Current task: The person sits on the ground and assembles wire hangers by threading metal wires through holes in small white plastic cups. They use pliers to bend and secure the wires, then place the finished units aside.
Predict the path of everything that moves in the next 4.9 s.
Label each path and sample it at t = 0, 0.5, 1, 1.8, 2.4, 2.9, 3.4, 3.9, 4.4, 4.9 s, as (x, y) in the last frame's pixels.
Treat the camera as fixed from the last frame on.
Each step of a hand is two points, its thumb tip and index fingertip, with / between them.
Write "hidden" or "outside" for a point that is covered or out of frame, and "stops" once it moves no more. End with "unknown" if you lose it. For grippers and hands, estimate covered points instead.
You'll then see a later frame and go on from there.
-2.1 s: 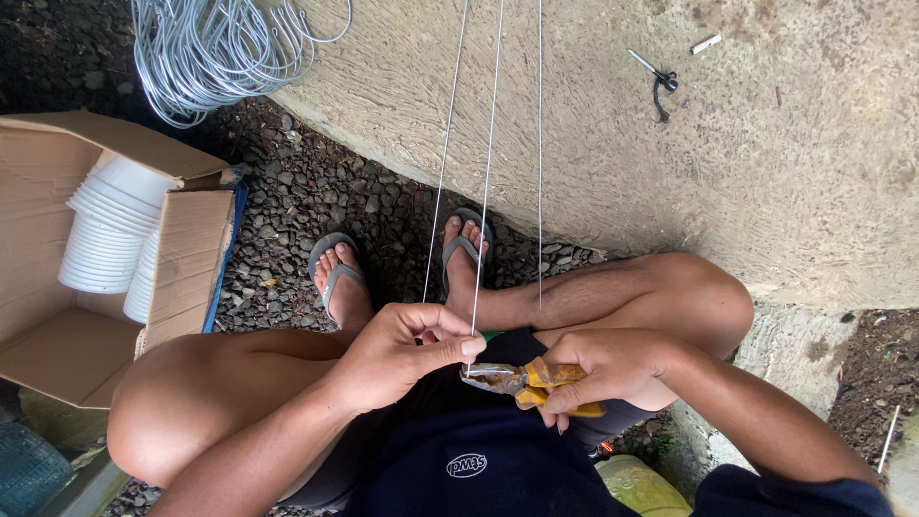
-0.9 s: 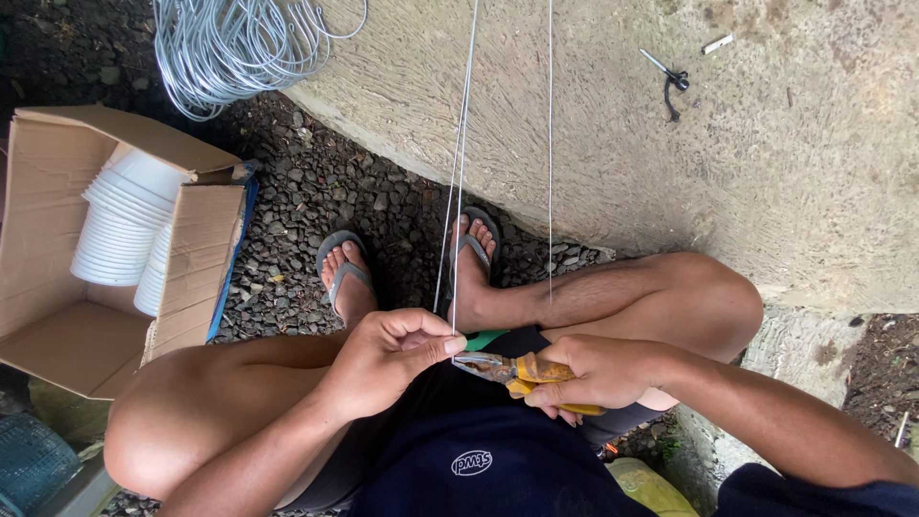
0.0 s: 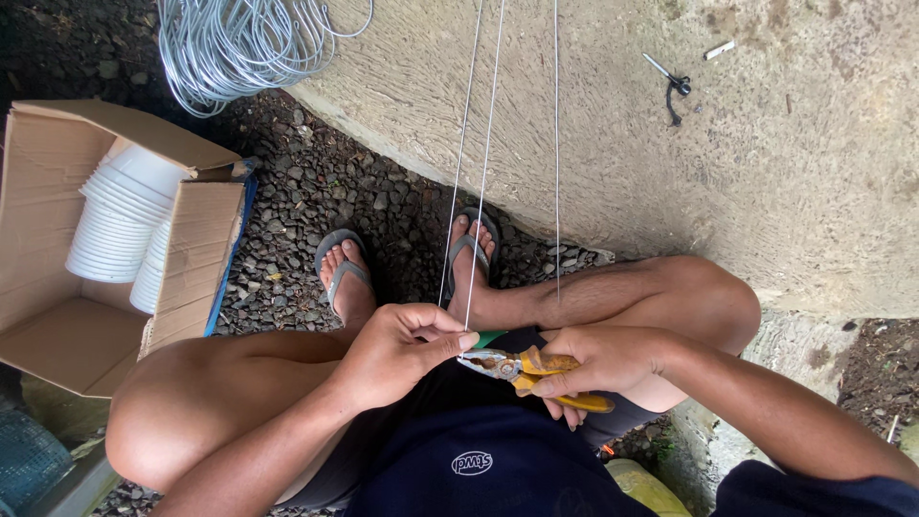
yellow-handled pliers: (523, 371) (524, 372) (522, 372) (521, 373) (524, 363) (540, 364) (595, 252) (591, 237) (632, 207) (545, 193)
three-strand wire hanger: (485, 165) (489, 164) (486, 163) (487, 168) (491, 166) (472, 163) (465, 168) (457, 118) (565, 63) (507, 55)
left hand: (468, 341)/(471, 342) (472, 341)/(475, 345) (468, 342)/(473, 346) (469, 347)/(471, 351) (470, 346)/(473, 347) (445, 331)/(458, 332) (441, 332)/(451, 328) (418, 316)/(428, 285) (417, 266)/(424, 243) (413, 244)/(413, 218)
right hand: (537, 390)/(541, 402) (541, 393)/(549, 407) (538, 398)/(529, 401) (529, 410)/(529, 399) (527, 392)/(530, 371) (541, 394)/(528, 387) (569, 271)/(575, 268) (548, 270)/(557, 257) (569, 258)/(578, 236) (500, 238)/(506, 220)

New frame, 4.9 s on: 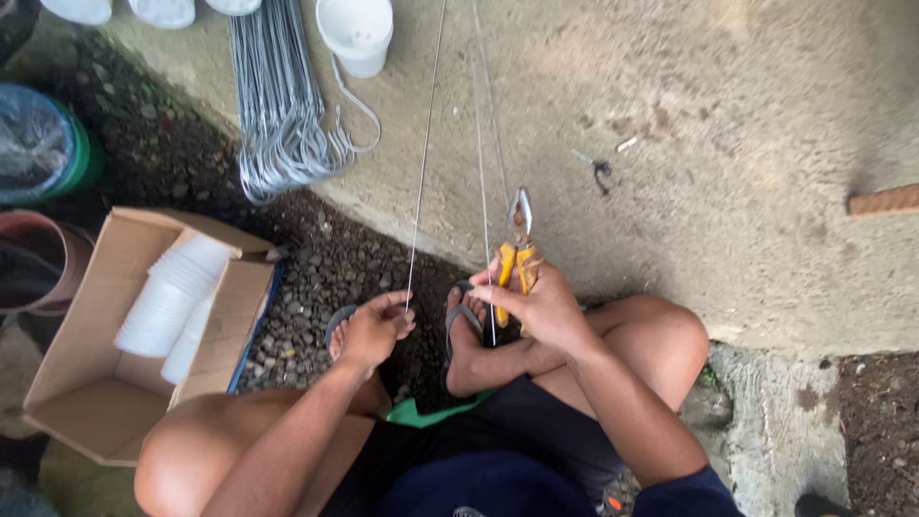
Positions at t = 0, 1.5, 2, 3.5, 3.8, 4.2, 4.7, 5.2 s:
yellow-handled pliers: (517, 250) (536, 380) (535, 374) (531, 378) (531, 380) (531, 379) (533, 388) (530, 379)
three-strand wire hanger: (480, 158) (476, 224) (476, 225) (472, 224) (472, 223) (472, 223) (480, 224) (480, 223)
left hand: (414, 313)/(414, 293) (474, 350)/(484, 341) stops
right hand: (484, 289)/(489, 274) (543, 408)/(552, 399) (542, 402)/(545, 387) (532, 402)/(553, 386) (531, 405)/(553, 392) (531, 405)/(553, 393) (532, 415)/(538, 391) (548, 383)/(537, 357)

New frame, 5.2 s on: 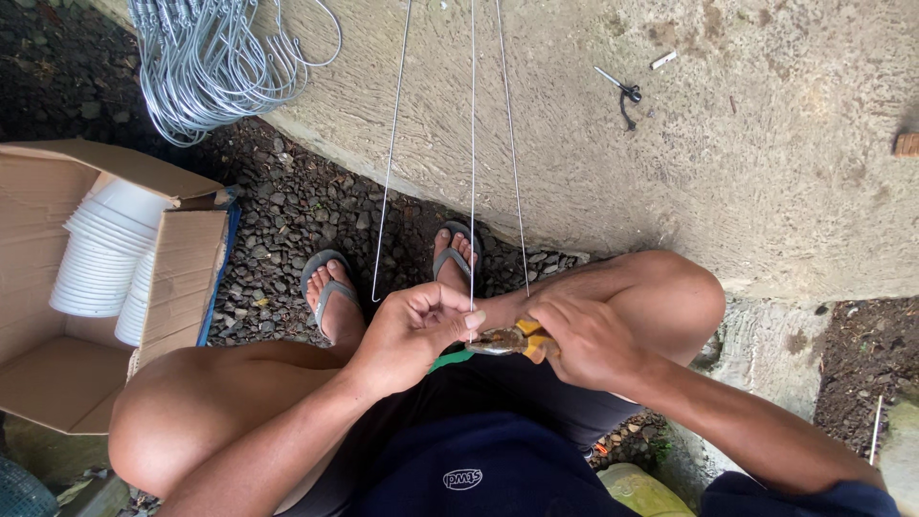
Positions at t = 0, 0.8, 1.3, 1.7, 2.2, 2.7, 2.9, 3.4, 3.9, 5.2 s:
yellow-handled pliers: (526, 339) (527, 348) (514, 363) (516, 377) (516, 379) (518, 380) (516, 378) (513, 378) (512, 376) (515, 351)
three-strand wire hanger: (474, 165) (456, 170) (461, 176) (459, 184) (459, 184) (461, 182) (463, 182) (459, 184) (458, 182) (467, 180)
left hand: (475, 319)/(478, 315) (455, 322)/(460, 320) (461, 333)/(464, 335) (458, 340)/(464, 340) (457, 342)/(463, 345) (460, 350)/(463, 351) (461, 348)/(462, 350) (458, 344)/(460, 346) (458, 344)/(461, 344) (463, 339)/(467, 338)
right hand: (543, 342)/(534, 317) (534, 379)/(542, 365) (529, 382)/(518, 393) (538, 390)/(544, 407) (538, 387)/(528, 410) (535, 401)/(542, 413) (534, 405)/(541, 411) (527, 399)/(544, 410) (527, 397)/(549, 406) (518, 379)/(548, 359)

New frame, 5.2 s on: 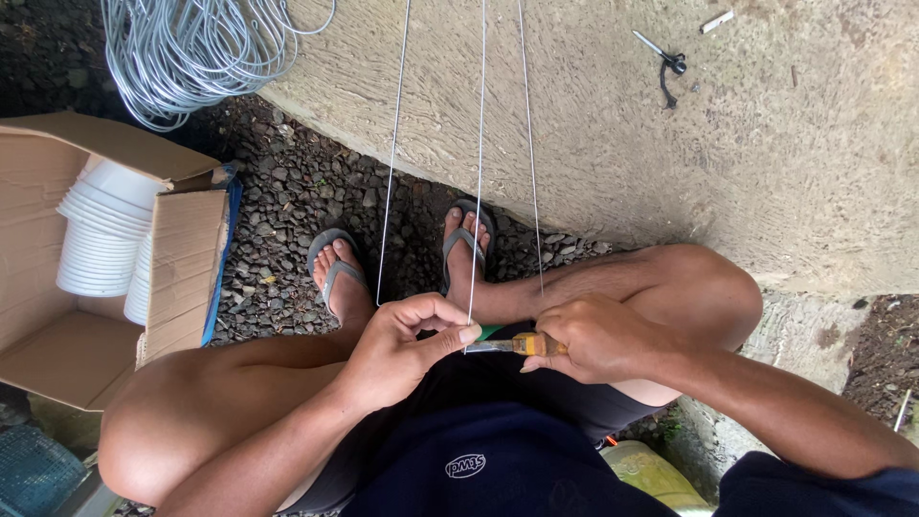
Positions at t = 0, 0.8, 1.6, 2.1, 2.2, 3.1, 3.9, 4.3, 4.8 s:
yellow-handled pliers: (526, 345) (526, 338) (544, 321) (526, 359) (532, 345) (584, 258) (521, 204) (491, 228) (555, 344)
three-strand wire hanger: (480, 165) (481, 165) (454, 163) (436, 162) (436, 163) (456, 140) (515, 96) (492, 132) (496, 157)
left hand: (472, 337)/(476, 335) (473, 330)/(475, 328) (441, 330)/(450, 323) (435, 332)/(446, 328) (431, 330)/(443, 325) (424, 333)/(437, 327) (405, 227)/(400, 212) (464, 300)/(464, 281) (471, 310)/(483, 293)
right hand: (528, 374)/(560, 354) (550, 352)/(558, 334) (538, 357)/(529, 347) (521, 380)/(530, 358) (525, 365)/(529, 345) (538, 298)/(562, 304) (488, 255)/(514, 254) (470, 275)/(480, 263) (560, 376)/(567, 360)

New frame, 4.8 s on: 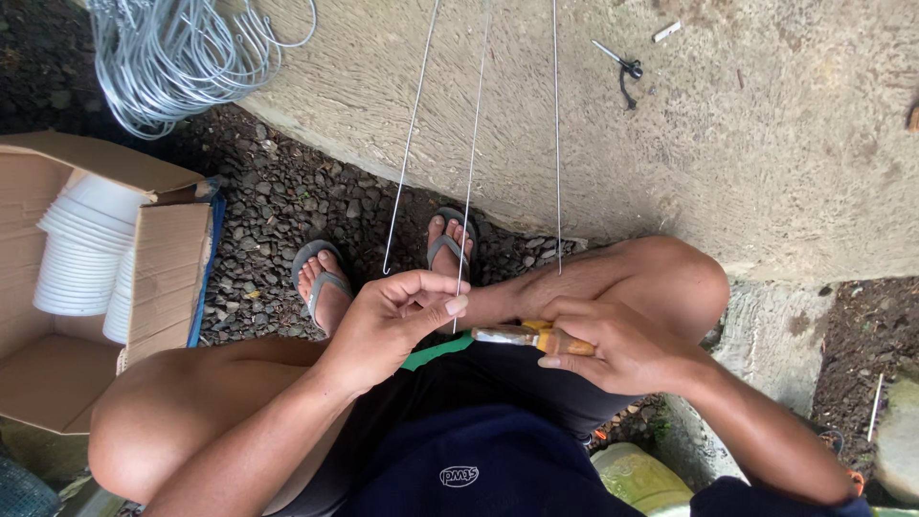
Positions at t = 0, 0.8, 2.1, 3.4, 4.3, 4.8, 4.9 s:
yellow-handled pliers: (538, 337) (524, 339) (522, 336) (521, 334) (521, 329) (512, 361) (511, 362)
left hand: (456, 306)/(467, 291) (458, 316)/(471, 297) (460, 313)/(470, 296) (466, 306)/(474, 301) (463, 303)/(469, 301) (457, 314)/(460, 313) (456, 315)/(460, 315)
right hand: (545, 367)/(552, 352) (533, 374)/(535, 353) (525, 370)/(540, 353) (541, 336)/(535, 309) (529, 357)/(540, 332) (530, 382)/(525, 397) (531, 380)/(527, 397)

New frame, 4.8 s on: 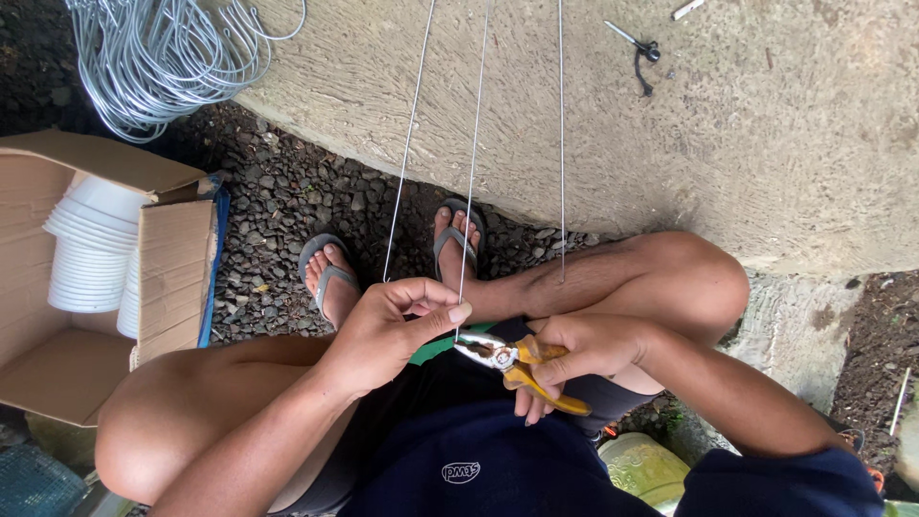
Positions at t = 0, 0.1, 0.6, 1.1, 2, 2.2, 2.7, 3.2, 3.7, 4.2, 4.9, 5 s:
yellow-handled pliers: (518, 360) (517, 361) (517, 364) (519, 362) (518, 348) (515, 340) (509, 344) (511, 343) (513, 340) (516, 343) (517, 333) (516, 331)
right hand: (536, 383)/(532, 396) (538, 381)/(534, 396) (540, 376)/(524, 394) (538, 377)/(525, 392) (524, 380)/(544, 372) (522, 373)/(539, 361) (514, 376)/(512, 370) (518, 376)/(519, 372) (519, 372)/(522, 368) (515, 375)/(538, 367) (512, 353)/(533, 337) (510, 354)/(533, 337)

